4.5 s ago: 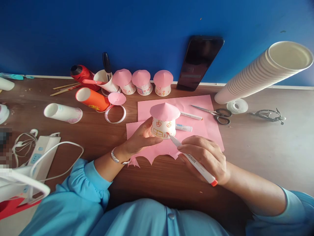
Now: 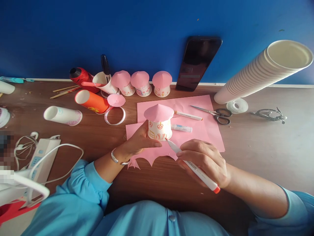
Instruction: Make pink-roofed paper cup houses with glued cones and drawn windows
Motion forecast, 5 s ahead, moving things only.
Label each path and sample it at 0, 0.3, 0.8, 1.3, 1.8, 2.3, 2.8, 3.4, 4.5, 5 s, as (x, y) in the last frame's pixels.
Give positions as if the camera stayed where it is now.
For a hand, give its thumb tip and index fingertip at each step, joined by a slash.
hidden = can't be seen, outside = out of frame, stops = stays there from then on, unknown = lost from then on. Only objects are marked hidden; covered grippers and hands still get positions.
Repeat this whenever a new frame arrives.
left hand: (163, 146)/(166, 122) (161, 143)/(165, 123) (160, 138)/(168, 120) stops

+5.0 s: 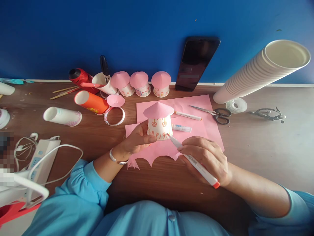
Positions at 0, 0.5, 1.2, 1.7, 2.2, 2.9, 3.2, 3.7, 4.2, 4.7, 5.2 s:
paper cup house with pink roof: (159, 120) (159, 120) (159, 121) (160, 121) (159, 121) (160, 121) (159, 121) (158, 119) (156, 119) (151, 118) (129, 100)
white marker with red end: (194, 162) (194, 162) (195, 162) (195, 161) (195, 163) (194, 163) (194, 163) (197, 162) (192, 163) (194, 152) (190, 149)
left hand: (159, 138)/(166, 123) (160, 138)/(167, 123) (160, 138)/(169, 122) (160, 139)/(168, 123) (161, 138)/(168, 123) (160, 137)/(169, 123) (161, 138)/(168, 123) (156, 139)/(162, 121) (159, 141)/(160, 123) (163, 138)/(158, 122) (140, 112)/(129, 103)
right hand: (182, 154)/(179, 152) (181, 155)/(179, 152) (181, 155)/(179, 152) (182, 152)/(180, 150) (182, 155)/(179, 153) (182, 155)/(178, 152) (182, 156)/(178, 153) (186, 156)/(181, 156) (182, 157)/(178, 157) (186, 154)/(177, 151) (185, 150)/(173, 148)

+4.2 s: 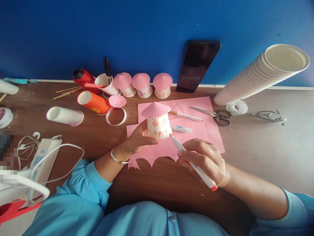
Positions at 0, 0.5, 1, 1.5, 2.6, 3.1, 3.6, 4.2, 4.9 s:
paper cup house with pink roof: (158, 120) (152, 118) (131, 101) (132, 102) (126, 100) (126, 100) (126, 100) (119, 102) (119, 102)
white marker with red end: (193, 163) (195, 153) (191, 150) (189, 151) (187, 152) (186, 152) (185, 152) (185, 148) (181, 134)
left hand: (160, 142)/(162, 123) (164, 138)/(159, 123) (142, 113)/(131, 104) (139, 114)/(127, 103) (127, 112)/(118, 99) (120, 119)/(115, 111) (128, 120)/(136, 106) (125, 129)/(130, 120) (136, 139)/(138, 137)
right hand: (183, 158)/(179, 158) (187, 155)/(178, 151) (186, 151)/(174, 149) (185, 153)/(174, 150) (184, 152)/(172, 151) (184, 152)/(171, 150) (184, 152)/(172, 151) (183, 151)/(172, 147) (184, 140)/(170, 128)

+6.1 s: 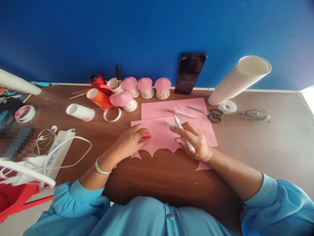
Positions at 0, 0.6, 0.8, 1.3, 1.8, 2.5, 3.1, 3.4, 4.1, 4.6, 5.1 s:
white marker with red end: (184, 134) (186, 132) (183, 133) (178, 129) (165, 129) (149, 102) (155, 100) stops
red marker cap: (147, 137) (160, 132) (160, 133) (159, 133) (148, 130) (138, 102) (143, 99) stops
small clear glue tube: (172, 125) (172, 125) (172, 125) (172, 125) (172, 125) (172, 125) (172, 125) (172, 125) (175, 124) (182, 113) (180, 108)
pink paper sheet with scalloped cut edge: (167, 136) (167, 136) (167, 136) (167, 136) (167, 136) (167, 136) (167, 136) (167, 136) (167, 136) (169, 134) (169, 144)
left hand: (149, 138)/(149, 135) (163, 135)/(160, 131) (165, 136)/(161, 133) (162, 135)/(160, 134) (156, 135)/(152, 123) (156, 132)/(158, 133) (155, 131)/(158, 133) (149, 126)/(150, 128) (143, 122)/(144, 116) (143, 123)/(146, 120) (150, 127)/(152, 126)
right hand: (177, 138)/(170, 128) (179, 131)/(177, 132) (176, 132)/(174, 134) (173, 130)/(172, 127) (170, 127)/(169, 128) (161, 101)/(156, 104) (181, 126)/(181, 121) (183, 124)/(180, 120) (184, 126)/(181, 123) (192, 115)/(186, 111) (184, 111)/(181, 107)

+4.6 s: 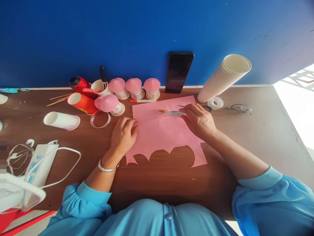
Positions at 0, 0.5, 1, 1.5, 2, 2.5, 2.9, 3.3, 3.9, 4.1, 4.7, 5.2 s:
pink paper sheet with scalloped cut edge: (163, 134) (164, 145) (166, 147) (178, 138) stops
cut paper cup rim ring: (101, 119) (101, 119) (101, 119) (101, 119) (101, 119) (102, 131) (151, 138) stops
left hand: (136, 127)/(138, 122) (143, 130)/(146, 129) (143, 129)/(143, 131) (137, 129)/(139, 124) (129, 141)/(134, 135) (111, 140)/(112, 139) (149, 149)/(151, 151) (145, 147)/(142, 128) (146, 157)/(144, 127) (147, 157)/(144, 127) (143, 152)/(141, 126) (144, 150)/(142, 128)
right hand: (184, 114)/(178, 111) (176, 110)/(172, 107) (183, 122)/(180, 116) (201, 122)/(194, 120) (183, 140)/(178, 133) (181, 141)/(177, 134) (182, 139)/(177, 133) (182, 140)/(175, 132) (154, 149)/(148, 132) (154, 150)/(148, 131) stops

